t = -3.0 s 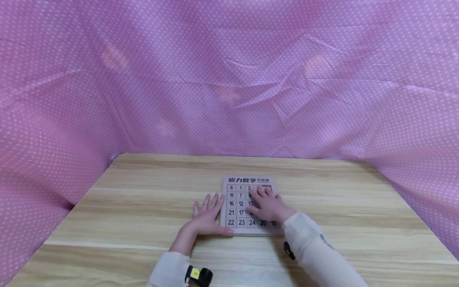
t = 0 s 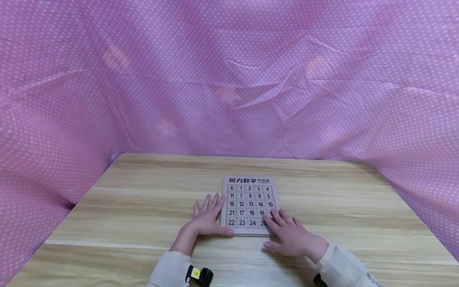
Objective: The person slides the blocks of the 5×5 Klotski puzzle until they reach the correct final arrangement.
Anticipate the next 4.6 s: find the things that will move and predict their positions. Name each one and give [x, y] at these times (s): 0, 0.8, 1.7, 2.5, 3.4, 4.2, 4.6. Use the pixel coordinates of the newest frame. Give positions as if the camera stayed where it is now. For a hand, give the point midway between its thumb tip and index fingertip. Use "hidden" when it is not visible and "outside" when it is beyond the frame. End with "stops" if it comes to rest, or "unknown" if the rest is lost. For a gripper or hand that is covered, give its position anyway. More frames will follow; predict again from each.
number 23 tile: [242, 222] [242, 222] [251, 221] hidden [254, 224] stops
number 22 tile: [232, 222] [231, 222] [240, 221] [244, 224] stops
right hand: [260, 228] [228, 232] [237, 230] [239, 224] unknown

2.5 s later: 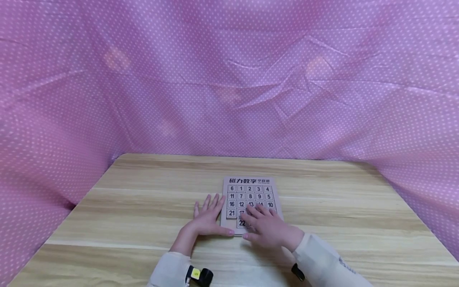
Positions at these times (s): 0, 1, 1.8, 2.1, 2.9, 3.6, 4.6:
number 16 tile: [232, 204] [232, 204] hidden hidden [232, 214] stops

